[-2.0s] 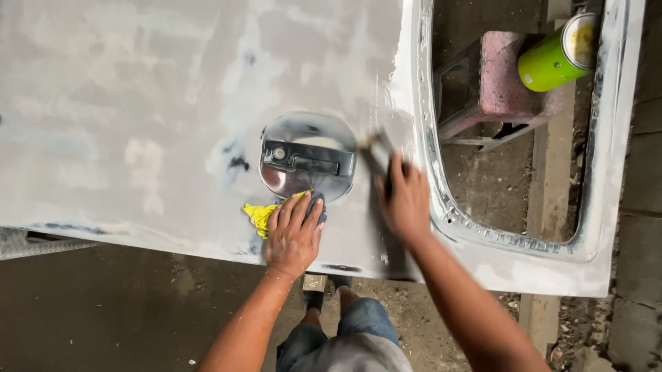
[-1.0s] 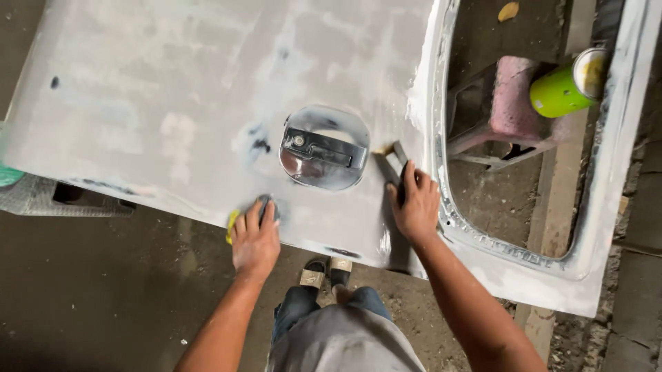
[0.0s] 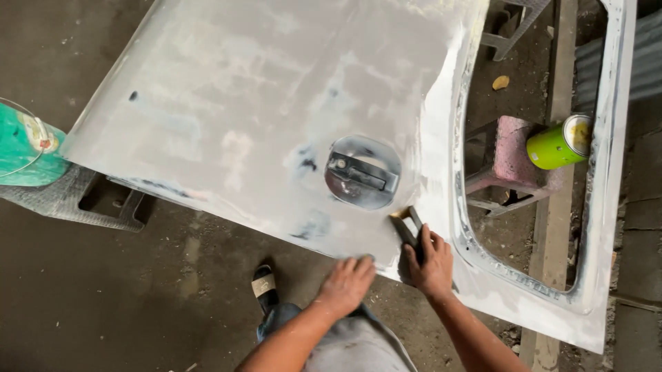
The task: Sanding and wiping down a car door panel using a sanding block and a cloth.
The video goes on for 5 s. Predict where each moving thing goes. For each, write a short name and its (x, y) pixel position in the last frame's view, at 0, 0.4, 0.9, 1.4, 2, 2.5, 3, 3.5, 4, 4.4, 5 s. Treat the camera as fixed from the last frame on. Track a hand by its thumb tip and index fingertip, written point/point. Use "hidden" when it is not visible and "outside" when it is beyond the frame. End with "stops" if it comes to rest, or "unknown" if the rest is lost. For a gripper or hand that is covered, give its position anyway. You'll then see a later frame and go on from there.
long dark sanding block: (419, 245) (413, 242) (301, 182) (265, 116) (246, 106) (218, 110) (124, 126) (47, 147) (86, 168) (118, 171) (178, 154)
yellow and grey cloth: (355, 268) (236, 217) (193, 186) (184, 159) (210, 148) (127, 137) (34, 158) (94, 179) (43, 156) (89, 138) (157, 134)
left hand: (356, 282)/(362, 265) (240, 232)/(250, 209) (200, 192)/(201, 175) (207, 160)/(202, 135) (227, 161)/(230, 142) (136, 142)/(135, 128) (35, 150)/(30, 144) (107, 173)/(107, 166) (41, 156)/(47, 150) (85, 141)/(91, 133) (162, 149)/(155, 117)
right hand: (406, 248)/(427, 225) (398, 244)/(417, 224) (289, 193)/(292, 166) (254, 125)/(262, 99) (236, 113)/(245, 88) (211, 115)/(220, 90) (122, 132)/(127, 109) (38, 149)/(59, 136) (80, 152)/(101, 155) (128, 156)/(129, 156) (170, 164)/(183, 138)

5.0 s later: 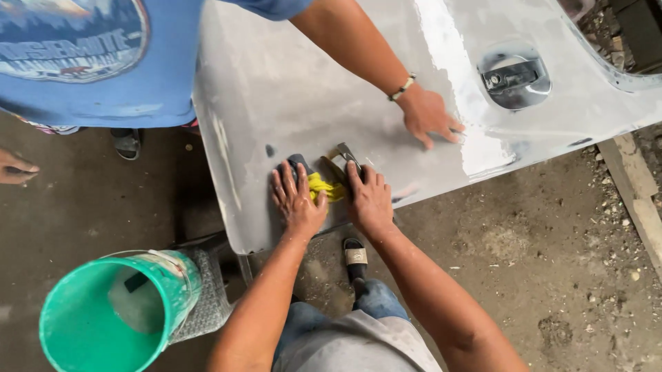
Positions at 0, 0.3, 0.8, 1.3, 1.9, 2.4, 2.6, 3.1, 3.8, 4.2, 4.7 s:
long dark sanding block: (356, 182) (384, 170) (473, 122) (488, 106) (467, 106) outside (392, 31) (395, 46) (386, 66) (430, 137) (374, 59)
yellow and grey cloth: (310, 180) (330, 161) (439, 111) (289, 123) (372, 123) (333, 112) (333, 118) (415, 115) (455, 92) (475, 32) (454, 12)
left hand: (324, 192)/(298, 164) (339, 170)/(315, 140) (460, 128)/(447, 96) (304, 128)/(279, 107) (376, 140)/(365, 105) (347, 120)/(320, 100) (346, 125)/(320, 107) (421, 122)/(409, 103) (402, 82)/(398, 49) (442, 149)/(427, 123) (389, 63)/(378, 37)
right hand: (353, 197)/(351, 163) (381, 183)/(372, 151) (458, 134)/(474, 105) (470, 109)/(489, 81) (454, 123)/(465, 92) outside (401, 51)/(384, 22) (398, 62)/(375, 43) (461, 112)/(442, 92) (462, 54)/(457, 33) (444, 32)/(438, 10)

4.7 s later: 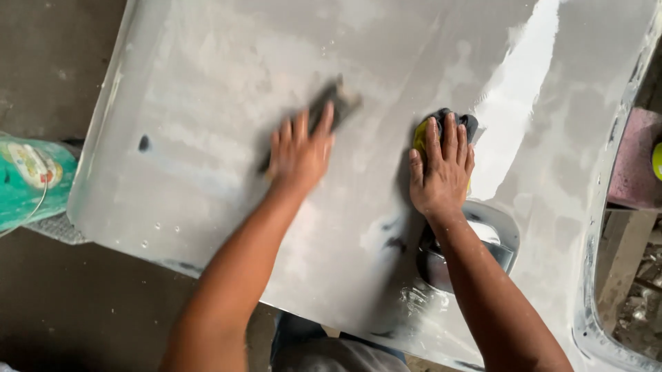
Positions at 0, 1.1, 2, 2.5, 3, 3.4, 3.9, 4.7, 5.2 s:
long dark sanding block: (311, 126) (320, 157) (304, 245) (346, 79) (336, 144) (338, 149) (381, 38) (366, 57) (334, 148)
left hand: (331, 140)/(329, 105) (339, 171)/(341, 136) (321, 265)/(328, 233) (365, 93)/(370, 53) (352, 162)/(362, 129) (354, 168)/(363, 134) (398, 51)/(403, 11) (383, 72)/(387, 32) (353, 161)/(360, 126)
right hand: (415, 152)/(432, 120) (410, 149)/(427, 117) (417, 146)/(433, 113) (420, 145)/(438, 113) (423, 139)/(445, 106) (416, 144)/(439, 117) (419, 138)/(444, 110) (420, 141)/(443, 112) (415, 146)/(436, 116)

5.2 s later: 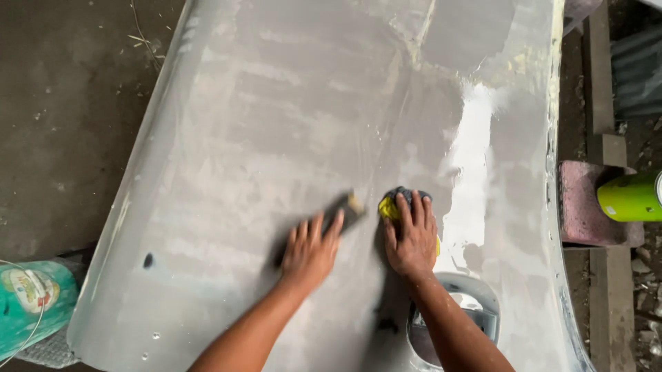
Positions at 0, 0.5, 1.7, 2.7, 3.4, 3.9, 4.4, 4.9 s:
long dark sanding block: (320, 234) (316, 284) (327, 141) (305, 271) (314, 239) (301, 259) outside (279, 248)
yellow and grey cloth: (407, 212) (398, 216) (401, 204) (398, 204) (398, 204) (399, 202) (399, 209) (376, 225)
left hand: (338, 242)/(339, 212) (334, 298)/(337, 266) (344, 147)/(341, 117) (319, 282)/(326, 253) (331, 249)/(333, 221) (321, 268)/(321, 239) outside (298, 251)/(289, 224)
right hand: (388, 223)/(401, 196) (382, 227)/(392, 200) (386, 217)/(394, 190) (386, 217)/(394, 189) (384, 216)/(393, 189) (387, 214)/(395, 187) (385, 221)/(393, 194) (365, 239)/(369, 211)

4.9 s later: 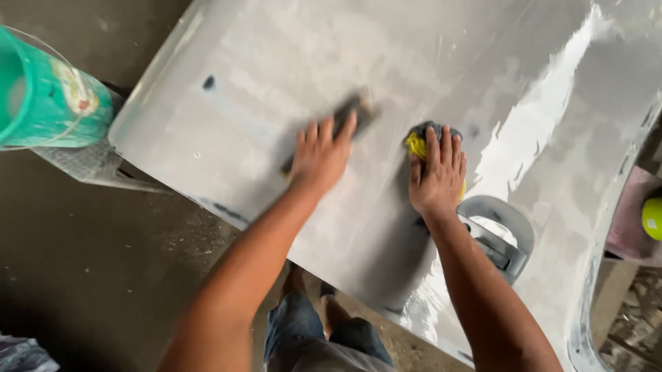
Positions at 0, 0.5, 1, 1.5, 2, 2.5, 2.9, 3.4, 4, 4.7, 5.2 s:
long dark sanding block: (329, 135) (340, 132) (323, 226) (356, 141) (327, 89) (293, 236) (338, 82) (321, 177) (310, 220) (325, 168) (346, 56)
yellow and grey cloth: (433, 147) (433, 139) (443, 138) (443, 136) (440, 132) (431, 118) (431, 115) (430, 112) (430, 114) (429, 113) (428, 104)
left hand: (346, 146)/(349, 112) (357, 145)/(366, 113) (335, 243)/(349, 215) (370, 157)/(382, 124) (344, 101)/(348, 66) (305, 251)/(314, 220) (356, 95)/(358, 59) (335, 189)/(344, 160) (323, 240)/(333, 209) (341, 182)/(351, 151) (361, 67)/(367, 32)
right hand: (416, 158)/(432, 129) (416, 149)/(432, 118) (423, 149)/(446, 120) (424, 148)/(445, 119) (420, 143)/(444, 113) (410, 130)/(431, 98) (412, 131)/(433, 97) (410, 128)/(431, 95) (410, 128)/(430, 96) (409, 126)/(428, 93) (408, 116)/(427, 86)

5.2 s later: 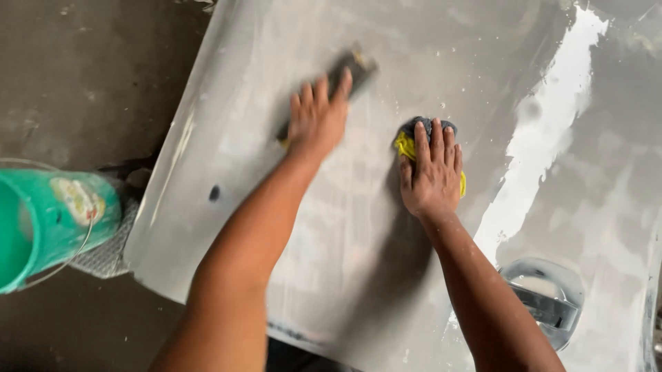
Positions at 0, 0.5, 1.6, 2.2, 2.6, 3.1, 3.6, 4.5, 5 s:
long dark sanding block: (326, 99) (315, 235) (285, 86) (267, 232) (278, 83) (243, 197) (240, 166) (220, 216) (211, 255)
yellow and grey cloth: (426, 144) (428, 147) (426, 143) (423, 146) (423, 146) (383, 138) (369, 132) (327, 147) (395, 253)
left hand: (345, 107)/(345, 71) (330, 248)/(341, 216) (304, 91)/(299, 53) (285, 247)/(290, 215) (299, 91)/(292, 54) (264, 205)/(261, 175) (264, 176)/(257, 141) (244, 220)/(228, 189) (230, 256)/(209, 231)
right hand: (406, 160)/(422, 125) (407, 163)/(423, 126) (408, 159)/(426, 123) (406, 160)/(424, 126) (408, 162)/(424, 126) (361, 151)/(381, 117) (349, 147)/(366, 111) (306, 166)/(316, 127) (376, 269)/(385, 231)

